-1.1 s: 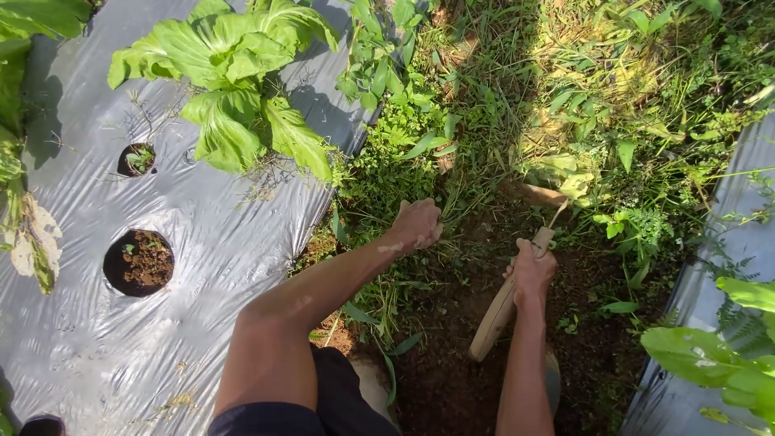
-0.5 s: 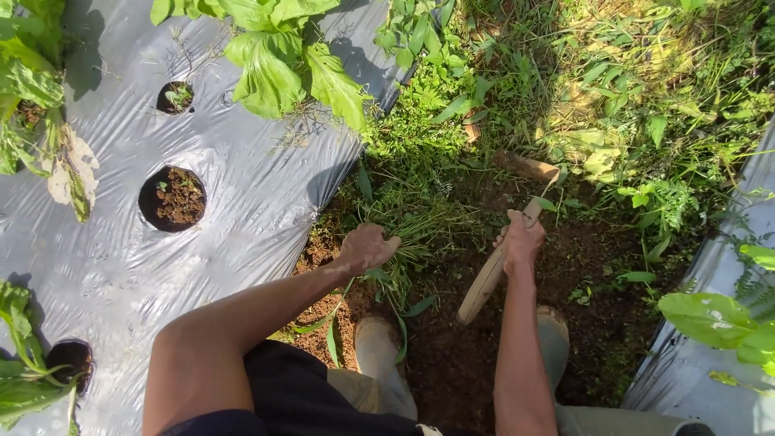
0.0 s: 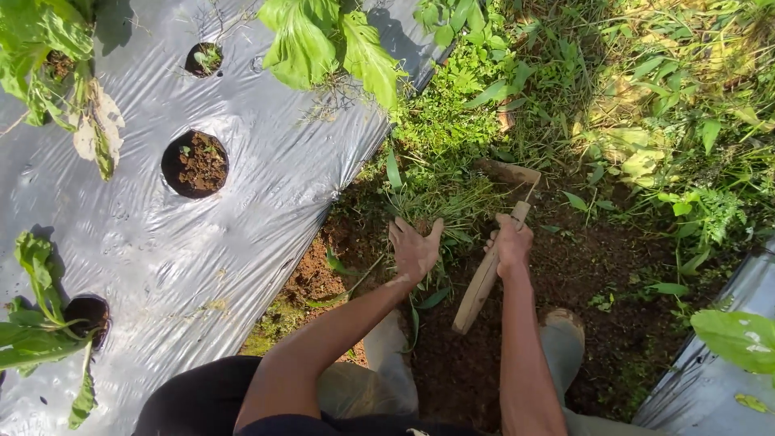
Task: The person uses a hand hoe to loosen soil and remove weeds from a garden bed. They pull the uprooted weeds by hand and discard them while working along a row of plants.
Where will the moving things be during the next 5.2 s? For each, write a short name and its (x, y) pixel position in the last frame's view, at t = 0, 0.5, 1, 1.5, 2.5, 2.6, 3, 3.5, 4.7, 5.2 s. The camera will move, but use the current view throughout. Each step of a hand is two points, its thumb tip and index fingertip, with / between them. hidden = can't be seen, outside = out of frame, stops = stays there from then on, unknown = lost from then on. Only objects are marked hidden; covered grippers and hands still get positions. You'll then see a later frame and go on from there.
wooden-handled hand hoe: (498, 252) (520, 253) (463, 269) (492, 265) (492, 260) (492, 260) (494, 259) (496, 259) (497, 260) (468, 271)
bunch of uprooted green weeds: (434, 208) (467, 200) (455, 214) (462, 211) (463, 200) (469, 196) (468, 204) (462, 209) (468, 208) (469, 203)
left hand: (443, 216)/(396, 218) (471, 203)/(432, 193) (441, 239)/(406, 256) (448, 231)/(435, 251) (443, 210)/(430, 177) (454, 212)/(431, 166) (462, 235)/(431, 193) (445, 254)/(430, 262) (430, 238)/(425, 205) (445, 214)/(439, 193)
right hand: (499, 217)/(500, 221) (537, 229)/(541, 236) (483, 242)/(479, 250) (504, 234)/(519, 250) (507, 228)/(503, 236) (509, 229)/(504, 235) (518, 233)/(522, 240) (515, 228)/(521, 236) (515, 231)/(519, 239) (494, 246)/(487, 249)

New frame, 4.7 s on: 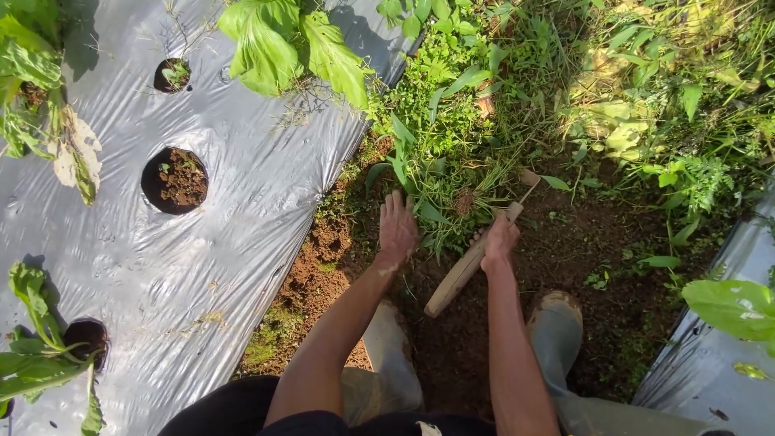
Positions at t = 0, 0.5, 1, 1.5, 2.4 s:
wooden-handled hand hoe: (484, 243) (460, 257) (468, 260) (446, 262) (448, 256)
bunch of uprooted green weeds: (451, 194) (453, 189) (450, 190) (455, 185) (464, 160)
left hand: (417, 228)/(409, 196) (428, 202)/(421, 182) (391, 171)/(376, 142) (437, 180)/(410, 165) (432, 168)/(421, 172)
right hand: (499, 213)/(506, 220) (483, 229)/(477, 233) (487, 236)/(498, 245) (467, 236)/(475, 238) (478, 215)/(490, 219)

